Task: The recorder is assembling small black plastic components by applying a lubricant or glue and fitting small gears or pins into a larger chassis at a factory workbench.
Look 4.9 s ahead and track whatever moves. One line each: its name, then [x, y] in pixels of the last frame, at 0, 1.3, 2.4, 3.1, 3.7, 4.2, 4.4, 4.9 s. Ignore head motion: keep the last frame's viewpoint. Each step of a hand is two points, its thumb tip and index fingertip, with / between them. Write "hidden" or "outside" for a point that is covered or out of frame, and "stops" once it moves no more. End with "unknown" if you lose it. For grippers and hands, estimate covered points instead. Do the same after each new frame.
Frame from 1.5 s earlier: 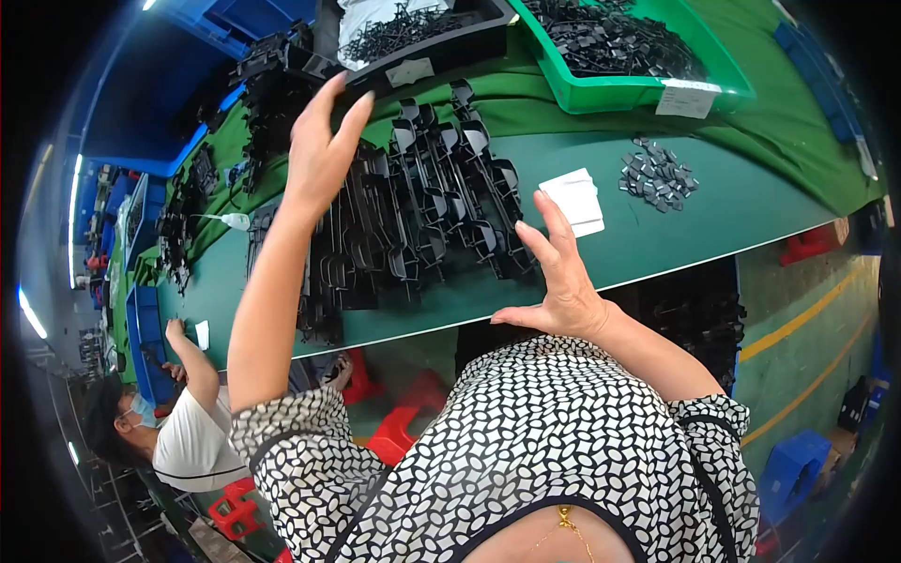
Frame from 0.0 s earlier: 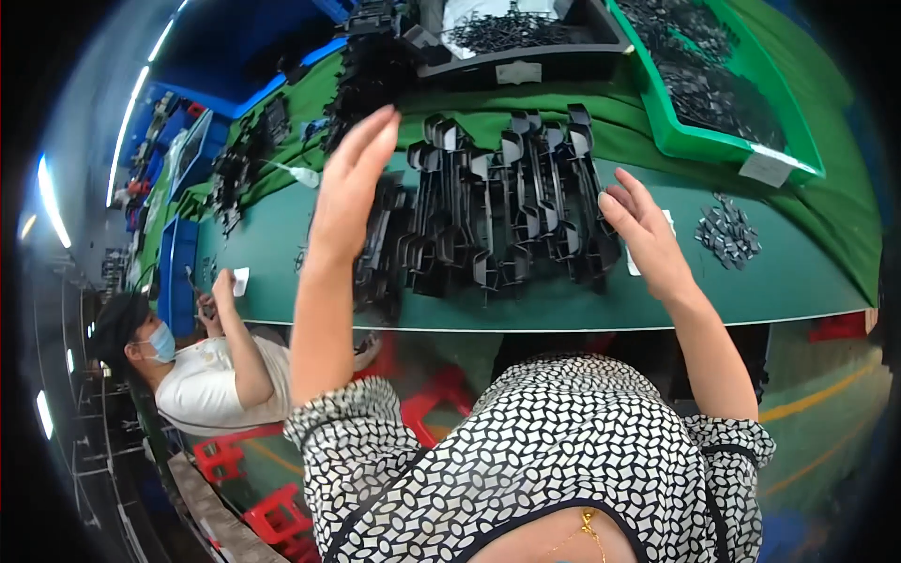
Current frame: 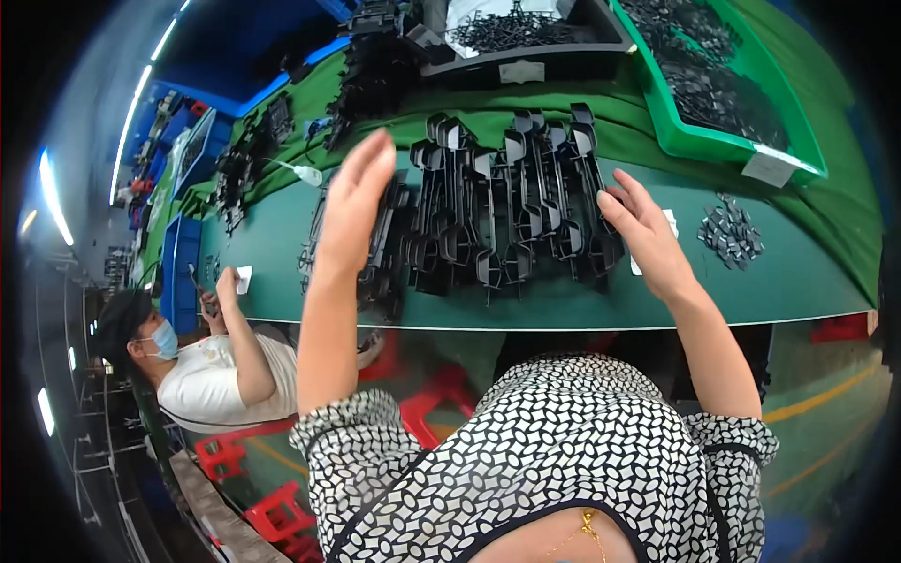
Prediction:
stack of black plastic chassis: [510, 201] [467, 161] [715, 407] [731, 411] [745, 425] [745, 425] [745, 425] hidden
left hand: [387, 154]/[383, 135] [396, 197]/[395, 162] [723, 402]/[734, 366] [718, 399]/[731, 379] [692, 372]/[699, 356] [668, 351]/[670, 335] [667, 340]/[669, 324] [628, 391]/[634, 374]
right hand: [601, 195]/[613, 172] [611, 244]/[630, 182] [700, 441]/[712, 437] [709, 432]/[714, 443] [727, 383]/[743, 383] [730, 381]/[746, 383] [722, 386]/[738, 385] [655, 362]/[651, 361]

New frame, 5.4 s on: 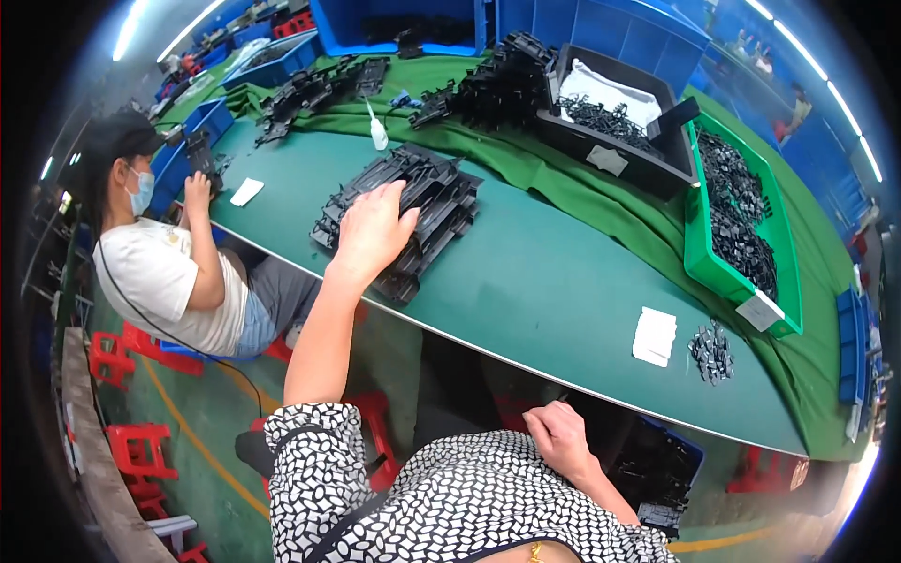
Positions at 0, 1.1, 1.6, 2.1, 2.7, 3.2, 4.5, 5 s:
black plastic car chassis: [383, 211] [494, 390] [525, 395] [526, 403] [528, 400] [535, 362] hidden [540, 382]
small black plastic tab: hidden hidden hidden [703, 377] [713, 384] [680, 341] [654, 331] [657, 333]
left hand: [410, 211]/[401, 186] [444, 399]/[513, 357] [488, 397]/[547, 388] [504, 404]/[556, 411] [513, 404]/[559, 410] [513, 359]/[569, 359] unknown
right hand: [528, 420]/[532, 420] [532, 448]/[529, 428] [701, 381]/[709, 378] [702, 382]/[707, 380] [715, 387]/[715, 379] [686, 348]/[686, 337] [661, 336]/[663, 329] [665, 340]/[668, 334]

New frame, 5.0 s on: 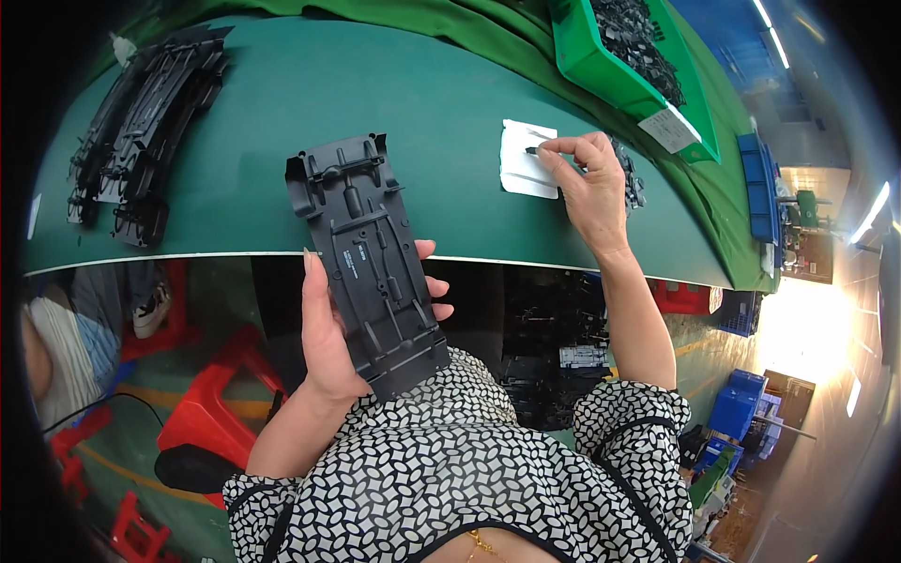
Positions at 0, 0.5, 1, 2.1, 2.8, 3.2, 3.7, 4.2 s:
black plastic car chassis: [367, 263] [365, 269] [339, 252] [329, 263] [318, 259] [338, 249] [346, 238] [352, 239]
small black plastic tab: [531, 151] [535, 151] [500, 302] [443, 343] hidden hidden hidden hidden
left hand: [303, 251]/[415, 238] [301, 256]/[407, 238] [264, 243]/[379, 207] [222, 311]/[360, 211] [226, 279]/[330, 207] [254, 251]/[351, 201] [289, 229]/[392, 208] [294, 230]/[375, 193]
right hand: [544, 158]/[547, 151] [541, 161]/[543, 154] [523, 305]/[522, 289] [475, 367]/[466, 350] [576, 276]/[579, 263] [622, 196]/[625, 186] [626, 189]/[624, 182] [632, 170]/[621, 165]

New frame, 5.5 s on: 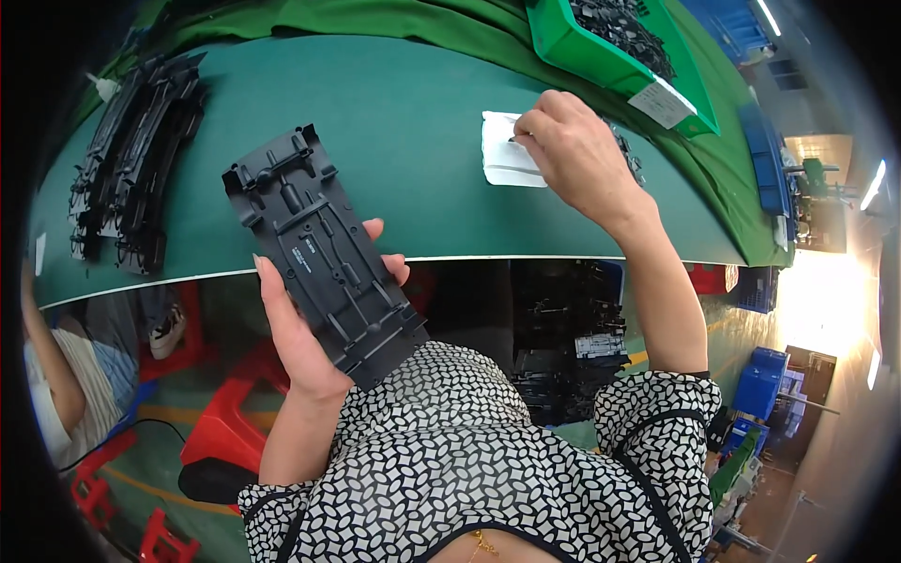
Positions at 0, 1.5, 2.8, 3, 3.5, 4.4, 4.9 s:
black plastic car chassis: [324, 253] [325, 257] [325, 264] [325, 268] [305, 274] [332, 262] [358, 176]
small black plastic tab: [514, 139] [510, 143] [379, 367] [379, 368] [351, 377] [357, 378] [324, 257]
left hand: [248, 260]/[357, 215] [255, 255]/[353, 213] [271, 268]/[371, 214] [279, 271]/[372, 222] [232, 294]/[346, 202] [258, 255]/[371, 210] [298, 134]/[390, 122]
right hand: [531, 139]/[531, 134] [537, 153]/[526, 146] [431, 388]/[397, 373] [430, 389]/[396, 374] [440, 388]/[415, 374] [429, 378]/[431, 353] [431, 302]/[427, 293]

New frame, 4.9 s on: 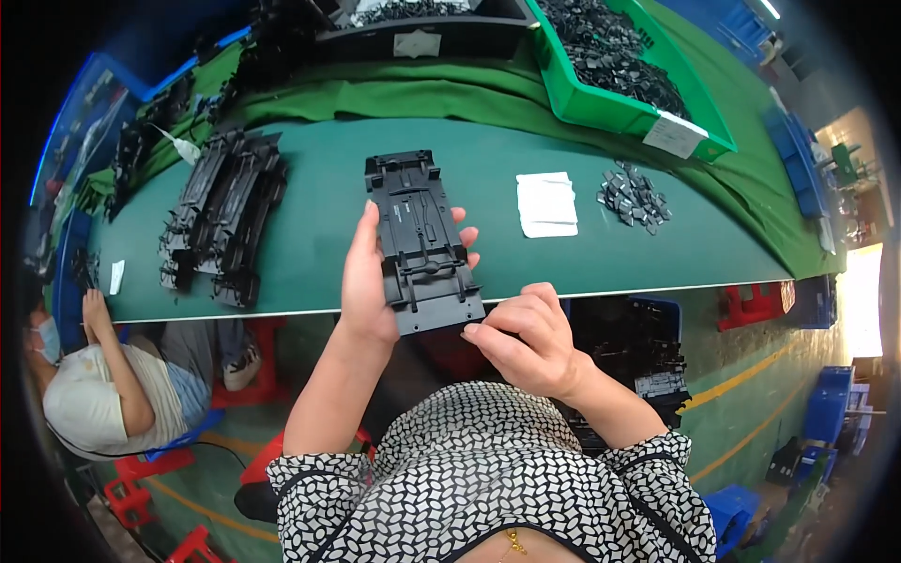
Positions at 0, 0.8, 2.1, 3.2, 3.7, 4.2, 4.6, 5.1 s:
black plastic car chassis: [421, 239] [408, 141] stops
black plastic car chassis: hidden hidden [402, 240] [366, 277] [381, 273] stops
small black plastic tab: hidden hidden [597, 241] [576, 252] [550, 189] stops
left hand: [372, 207]/[442, 195] [359, 96]/[361, 94] [323, 286]/[352, 214] [304, 277]/[386, 234] [324, 274]/[411, 244] stops
right hand: [483, 338]/[477, 328] [572, 261]/[566, 250] [606, 244]/[597, 232] [585, 259]/[582, 251] [563, 190]/[563, 184] stops

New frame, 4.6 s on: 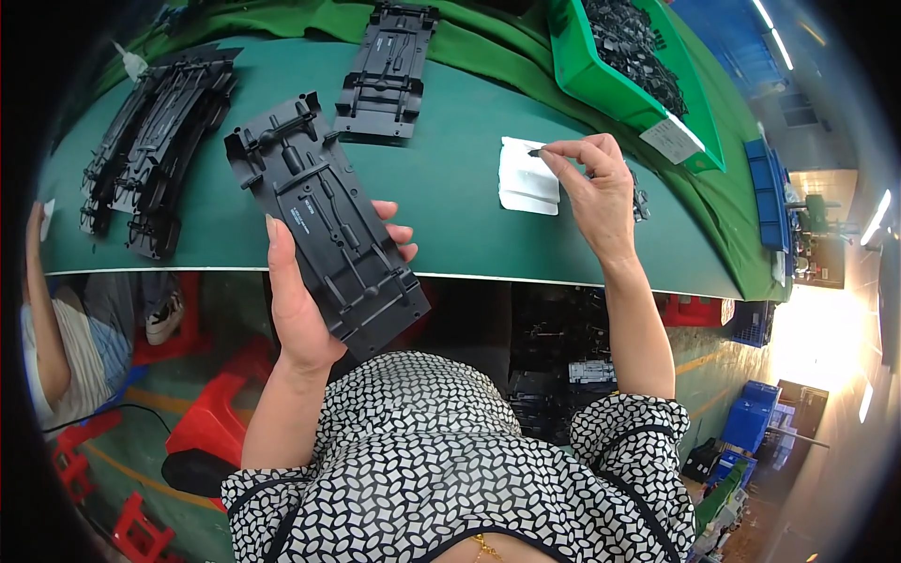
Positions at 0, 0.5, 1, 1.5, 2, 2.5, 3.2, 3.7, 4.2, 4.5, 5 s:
black plastic car chassis: [325, 225] [325, 224] [329, 224] [320, 233] [309, 236] [306, 243] [316, 249] [304, 240] [323, 227] stops
small black plastic tab: [535, 152] [536, 154] [535, 159] [540, 151] [432, 311] [423, 321] [428, 324] hidden hidden hidden hidden
left hand: [261, 220]/[372, 194] [256, 221]/[370, 193] [257, 219]/[373, 194] [241, 227]/[366, 200] [224, 249]/[348, 195] [216, 266]/[348, 199] [213, 299]/[366, 213] [220, 260]/[325, 198] [247, 233]/[341, 193] [243, 234]/[347, 199] [253, 228]/[353, 199]
right hand: [545, 162]/[546, 153] [545, 167]/[548, 160] [545, 169]/[547, 166] [563, 164]/[563, 157] [465, 326]/[456, 313] [454, 342]/[444, 332] [453, 346]/[445, 336] [547, 276]/[543, 261] [609, 175]/[606, 163] [608, 181]/[604, 168] [621, 178]/[619, 170]

